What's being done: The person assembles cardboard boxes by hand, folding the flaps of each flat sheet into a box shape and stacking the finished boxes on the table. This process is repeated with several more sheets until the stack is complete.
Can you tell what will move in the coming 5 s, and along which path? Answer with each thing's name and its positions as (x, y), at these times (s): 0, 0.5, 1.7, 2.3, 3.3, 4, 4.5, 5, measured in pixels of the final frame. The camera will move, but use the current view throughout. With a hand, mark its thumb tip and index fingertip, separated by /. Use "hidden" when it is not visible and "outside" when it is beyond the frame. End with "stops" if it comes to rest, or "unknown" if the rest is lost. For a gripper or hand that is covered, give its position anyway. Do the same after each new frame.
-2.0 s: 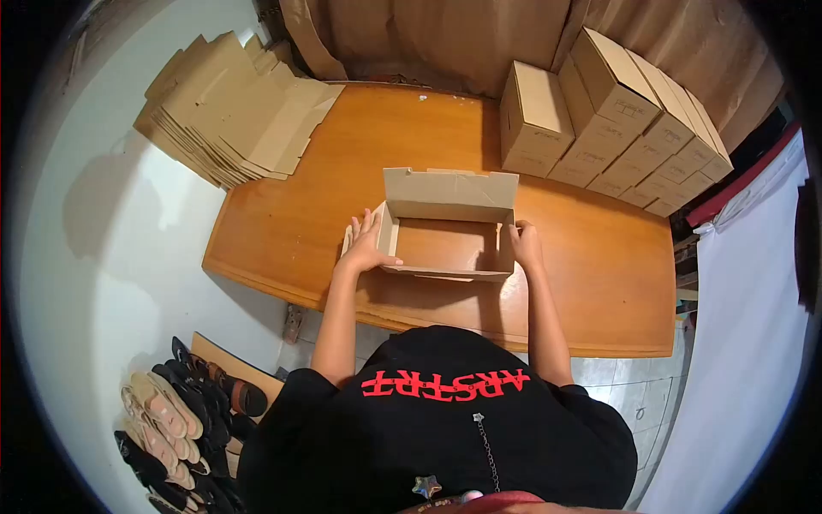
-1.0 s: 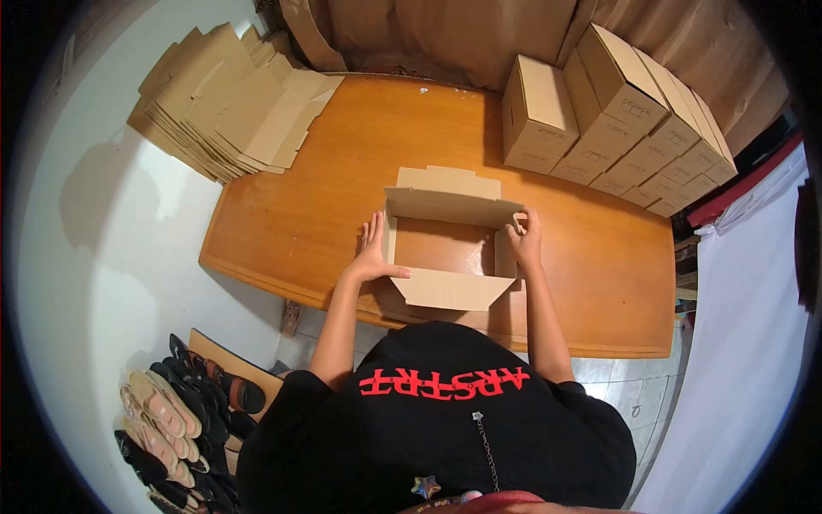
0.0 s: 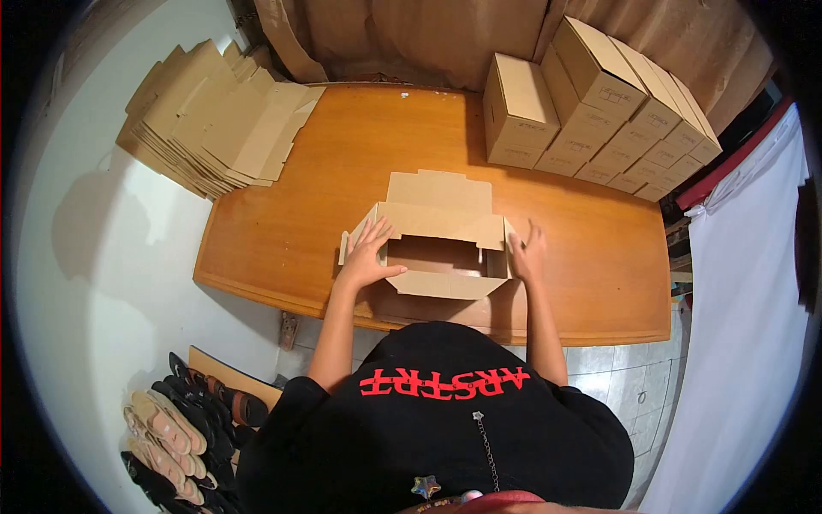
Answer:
brown cardboard shoe box: (439, 239) (443, 242) (440, 237) (440, 238) (443, 238) (441, 235) (416, 202) (427, 204)
left hand: (403, 273)/(391, 230) (409, 281)/(407, 241) (409, 250)/(404, 235) (428, 254)/(419, 255) (408, 246)/(386, 219) (394, 255)/(390, 262) (396, 231)/(344, 204) (466, 259)/(472, 235)
right hand: (512, 233)/(532, 220) (514, 243)/(508, 234) (470, 248)/(502, 211) (470, 248)/(501, 216) (475, 241)/(505, 213) (476, 239)/(505, 213) (467, 218)/(487, 192) (499, 208)/(487, 205)

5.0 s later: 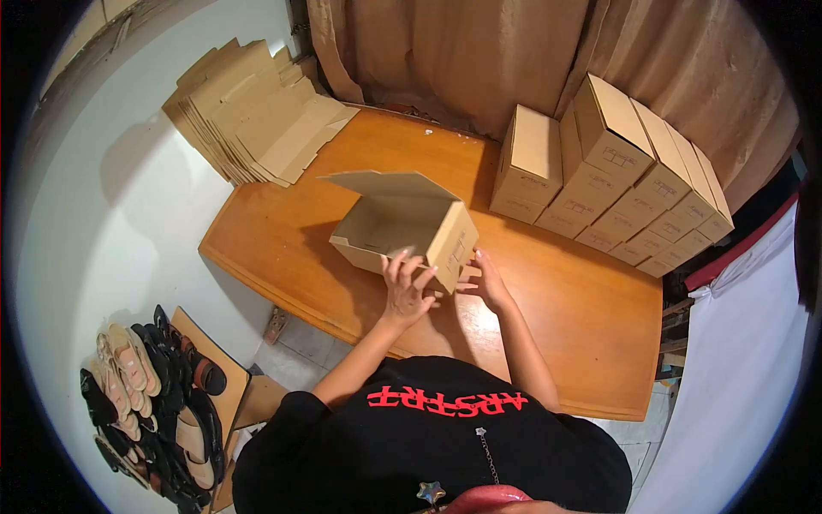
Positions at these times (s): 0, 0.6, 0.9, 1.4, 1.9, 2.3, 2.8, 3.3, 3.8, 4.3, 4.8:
brown cardboard shoe box: (405, 233) (432, 245) (430, 248) (432, 249) (433, 246) (436, 249) (436, 248) (424, 255) (437, 190) (539, 127) (544, 135)
left hand: (433, 292)/(436, 269) (408, 283)/(387, 257) (381, 257)/(366, 239) (389, 269)/(378, 258) (401, 270)/(368, 244) (401, 268)/(378, 249) (404, 267)/(382, 252) (417, 271)/(383, 257) (447, 241)/(420, 215) (528, 143)/(512, 114) (522, 158)/(512, 130)
right hand: (477, 252)/(471, 249) (480, 264)/(502, 259) (491, 239)/(504, 220) (479, 278)/(481, 258) (463, 279)/(480, 255) (467, 278)/(479, 257) (463, 288)/(476, 264) (473, 279)/(488, 259) (474, 247)/(499, 219) (539, 162)/(575, 146) (532, 189)/(558, 172)

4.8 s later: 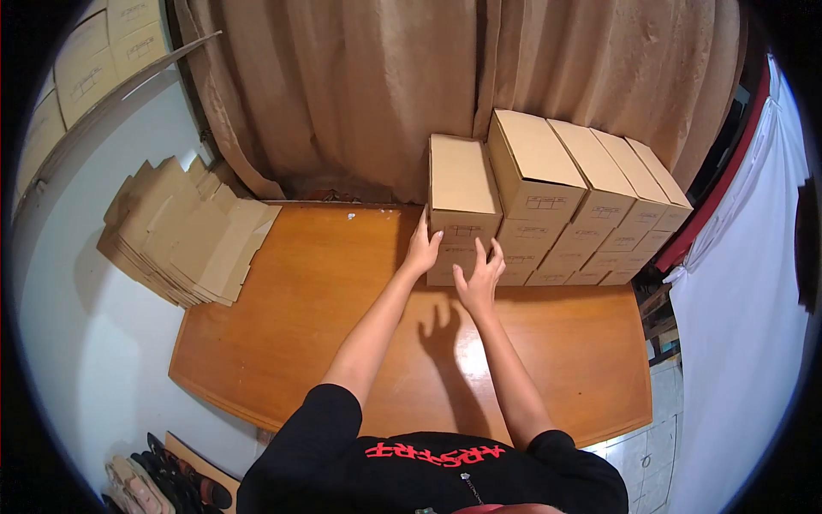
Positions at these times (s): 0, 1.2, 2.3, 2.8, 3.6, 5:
brown cardboard shoe box: (217, 242) (217, 242) (242, 249) (328, 324) (358, 354) (367, 362)
left hand: (440, 232)/(424, 204) (252, 334)/(239, 315) (184, 271)/(188, 267) (233, 319)/(245, 316) (318, 376)/(315, 369) (324, 405)/(296, 350)
right hand: (456, 267)/(479, 240) (279, 363)/(279, 333) (307, 330)/(315, 318) (384, 337)/(401, 325) (437, 365)/(443, 349) (421, 362)/(424, 330)

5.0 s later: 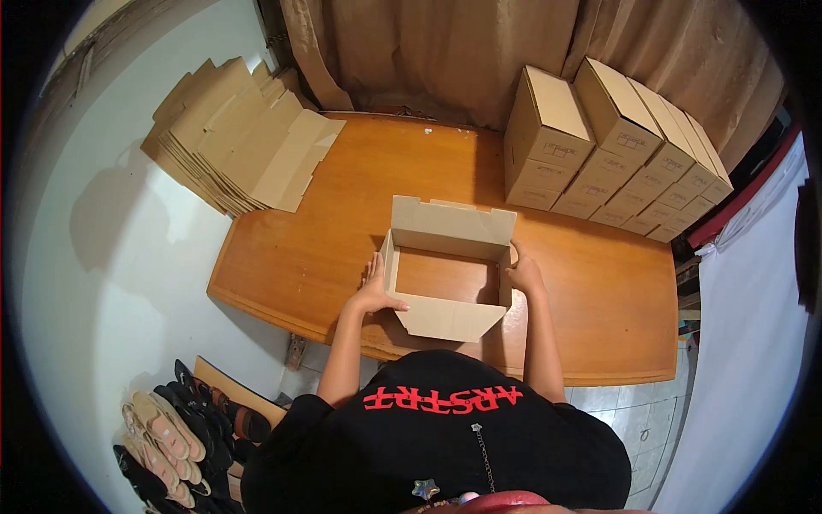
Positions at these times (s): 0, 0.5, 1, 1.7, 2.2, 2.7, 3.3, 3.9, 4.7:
brown cardboard shoe box: (448, 270) (447, 273) (449, 267) (449, 269) (449, 267) (452, 269) (454, 258) (454, 260) (424, 221)
left hand: (407, 311)/(376, 253) (409, 306)/(381, 248) (433, 298)/(413, 248) (436, 298)/(429, 270) (391, 255)/(374, 237) (439, 295)/(430, 268) (414, 277)/(403, 253) (415, 269)/(392, 252) (434, 273)/(424, 245)
right hand: (508, 271)/(512, 240) (505, 272)/(508, 248) (506, 279)/(525, 256) (488, 271)/(509, 246) (481, 275)/(522, 247) (484, 272)/(522, 247) (499, 276)/(517, 253) (491, 274)/(521, 251) (484, 252)/(496, 242)

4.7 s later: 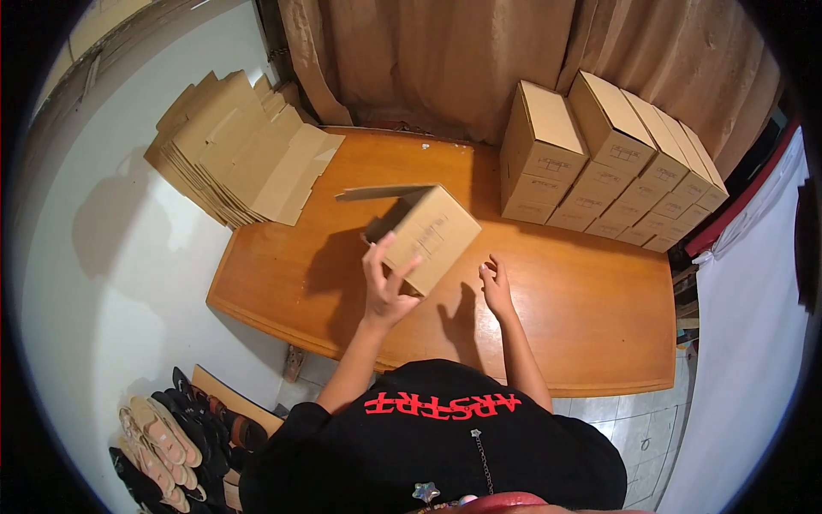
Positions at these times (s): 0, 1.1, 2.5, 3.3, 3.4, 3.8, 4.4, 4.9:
brown cardboard shoe box: (419, 235) (444, 255) (446, 257) (424, 254) (421, 250) (480, 119) (560, 107) (562, 108)
left hand: (429, 286)/(418, 258) (396, 272)/(385, 254) (422, 278)/(389, 253) (431, 293)/(409, 292) (430, 290)/(416, 281) (478, 182)/(465, 163) (545, 139)/(537, 105) (527, 159)/(519, 129)
right hand: (479, 266)/(491, 256) (477, 284)/(495, 257) (474, 288)/(489, 273) (464, 289)/(483, 264) (458, 287)/(476, 260) (527, 196)/(556, 161) (571, 154)/(598, 130) (554, 170)/(579, 147)

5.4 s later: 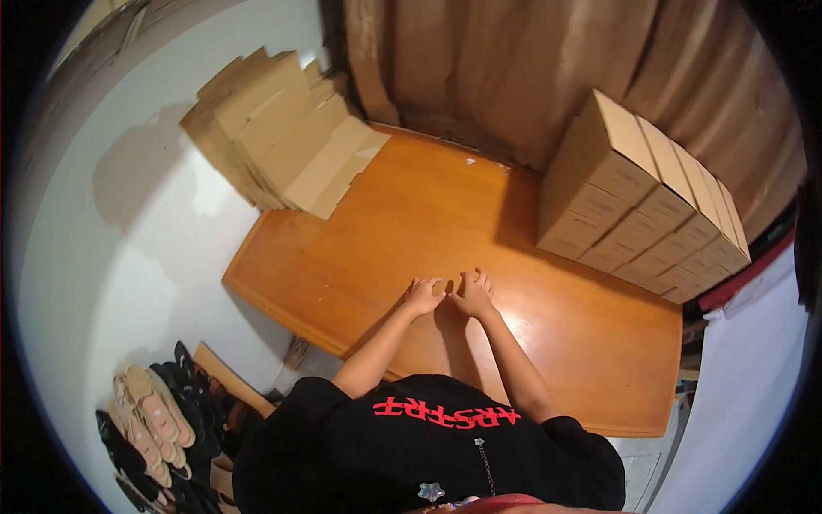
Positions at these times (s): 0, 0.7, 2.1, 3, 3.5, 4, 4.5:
brown cardboard shoe box: (319, 152) (319, 152) (421, 240) (495, 288) (501, 287) (499, 286) (497, 297)
left hand: (445, 294)/(438, 278) (340, 240)/(325, 219) (356, 226)/(363, 213) (454, 277)/(445, 246) (422, 264)/(420, 257) (454, 292)/(428, 260) (446, 306)/(434, 262)
right hand: (450, 296)/(464, 274) (363, 275)/(372, 248) (490, 256)/(531, 251) (558, 320)/(571, 314) (558, 325)/(565, 318) (547, 305)/(563, 288) (548, 312)/(550, 299)

